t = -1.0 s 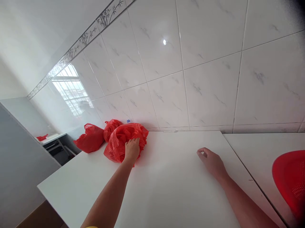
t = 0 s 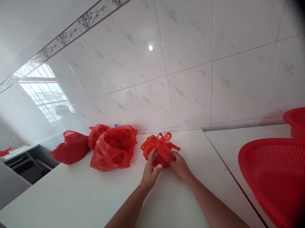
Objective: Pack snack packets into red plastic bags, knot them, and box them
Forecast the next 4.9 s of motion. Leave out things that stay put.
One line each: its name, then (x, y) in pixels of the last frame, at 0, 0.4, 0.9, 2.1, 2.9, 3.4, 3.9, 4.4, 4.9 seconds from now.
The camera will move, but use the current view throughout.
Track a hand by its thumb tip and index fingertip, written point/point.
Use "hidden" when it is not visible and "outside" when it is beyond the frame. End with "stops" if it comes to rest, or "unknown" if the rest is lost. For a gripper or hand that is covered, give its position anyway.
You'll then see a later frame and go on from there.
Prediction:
thin red plastic bag with handles: (162, 149) (166, 146) (188, 141) (173, 151) (159, 159) (178, 156) (189, 167) (178, 160) (175, 170)
crumpled red plastic bag: (149, 146) (156, 144) (149, 147) (152, 144) stops
left hand: (161, 163)/(155, 148) (168, 160)/(147, 144) (146, 149)/(146, 149) (147, 151)/(151, 148) (137, 147)/(139, 146) (175, 172)/(175, 171) (161, 160)/(162, 160) (157, 155)/(155, 156) (174, 174)/(174, 152)
right hand: (168, 159)/(167, 156) (176, 155)/(173, 151) (193, 145)/(194, 142) (200, 147)/(201, 143) (193, 147)/(193, 143) (181, 157)/(175, 156) (196, 151)/(189, 152) (193, 152)/(194, 155) (186, 160)/(186, 159)

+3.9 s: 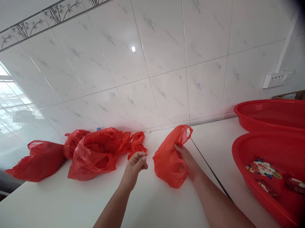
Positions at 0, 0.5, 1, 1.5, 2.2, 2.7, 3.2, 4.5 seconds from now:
thin red plastic bag with handles: (171, 160) (162, 155) (160, 164) (154, 153) (160, 159) (163, 159) (167, 156) (167, 162)
left hand: (146, 157)/(147, 157) (143, 153)/(141, 155) (158, 167)/(157, 148) (137, 142)/(137, 143) (140, 157)/(140, 157) (163, 165)/(170, 158) (159, 159)/(162, 151) (149, 157)/(149, 152)
right hand: (176, 144)/(171, 147) (175, 146)/(176, 148) (169, 154)/(169, 153) (172, 143)/(173, 141) (169, 149)/(168, 152) (166, 154)/(169, 156) (172, 151)/(174, 144) (177, 144)/(178, 150)

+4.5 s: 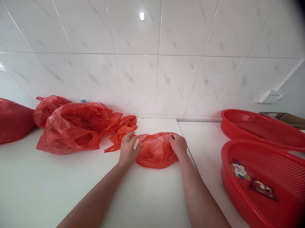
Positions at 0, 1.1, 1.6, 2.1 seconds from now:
right hand: (169, 136)/(169, 141) (227, 145)/(227, 134) unknown

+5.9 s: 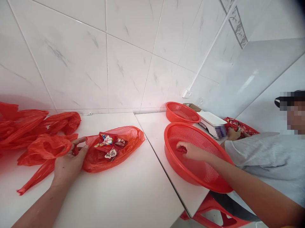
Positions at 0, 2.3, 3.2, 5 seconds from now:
thin red plastic bag with handles: (112, 149) (111, 151) (111, 149) (118, 153)
small red snack packet with gold lettering: (183, 149) hidden (126, 149) (126, 149)
left hand: (87, 146)/(85, 140) (86, 147)/(83, 140) (88, 145)/(86, 133) (99, 152)/(108, 143)
right hand: (183, 157)/(178, 152) (182, 150)/(183, 147) (137, 146)/(134, 139) (124, 146)/(117, 148)

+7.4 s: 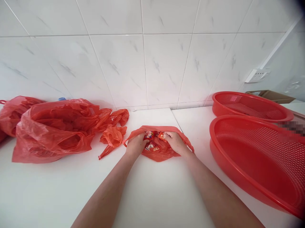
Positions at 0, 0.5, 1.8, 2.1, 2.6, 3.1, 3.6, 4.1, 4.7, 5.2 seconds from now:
thin red plastic bag with handles: (159, 144) (159, 144) (159, 144) (159, 144) (159, 144) (159, 144) (155, 146) (152, 151) (148, 148) (144, 149)
red snack packet with white cartoon print: (148, 135) (149, 134) (154, 141) (154, 144) (155, 141) (145, 135) (146, 134) (144, 137) stops
dark red snack packet with white label: (149, 147) (149, 147) (149, 147) (149, 147) (149, 147) (149, 147) (149, 147) (149, 147) (153, 152) (155, 141)
small red and gold snack packet: (163, 136) (160, 138) hidden hidden hidden (158, 138) (161, 135) (158, 139) stops
left hand: (147, 141)/(147, 136) (143, 139)/(146, 140) (147, 138)/(149, 139) (151, 141)/(154, 135) (148, 137)/(146, 130) (139, 135)/(137, 132) (141, 137)/(141, 130) (133, 137)/(133, 129) (131, 141)/(130, 131) (132, 141)/(133, 131)
right hand: (165, 134)/(167, 140) (170, 124)/(164, 125) (159, 134)/(158, 137) (158, 135)/(156, 138) (159, 139)/(155, 129) (163, 135)/(160, 131) (161, 140)/(156, 133) (163, 133)/(159, 128) (155, 155)/(153, 150) (162, 141)/(160, 145)

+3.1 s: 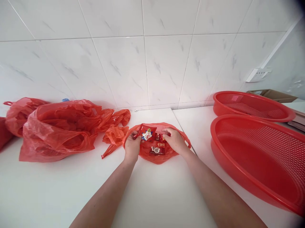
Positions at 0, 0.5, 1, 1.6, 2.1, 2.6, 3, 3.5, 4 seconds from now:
thin red plastic bag with handles: (158, 144) (157, 144) (155, 149) (149, 147) (146, 147) (149, 145) (149, 146) (145, 148) (140, 149)
dark red snack packet with white label: (157, 151) (157, 151) (157, 151) (154, 152) (156, 140) (148, 146) stops
small red snack packet with gold lettering: (161, 145) (161, 145) (161, 145) (161, 145) (161, 145) (162, 146) (160, 153) (162, 156) (159, 146)
left hand: (141, 134)/(139, 132) (143, 136)/(143, 130) (136, 137)/(135, 129) (134, 140)/(132, 130) (134, 140)/(135, 130) stops
right hand: (164, 134)/(161, 131) (162, 139)/(158, 133) (165, 133)/(160, 127) (157, 154)/(155, 150) (163, 141)/(162, 145) (162, 149)/(159, 147) (165, 141)/(161, 143) (164, 160)/(163, 158) (172, 141)/(169, 137)

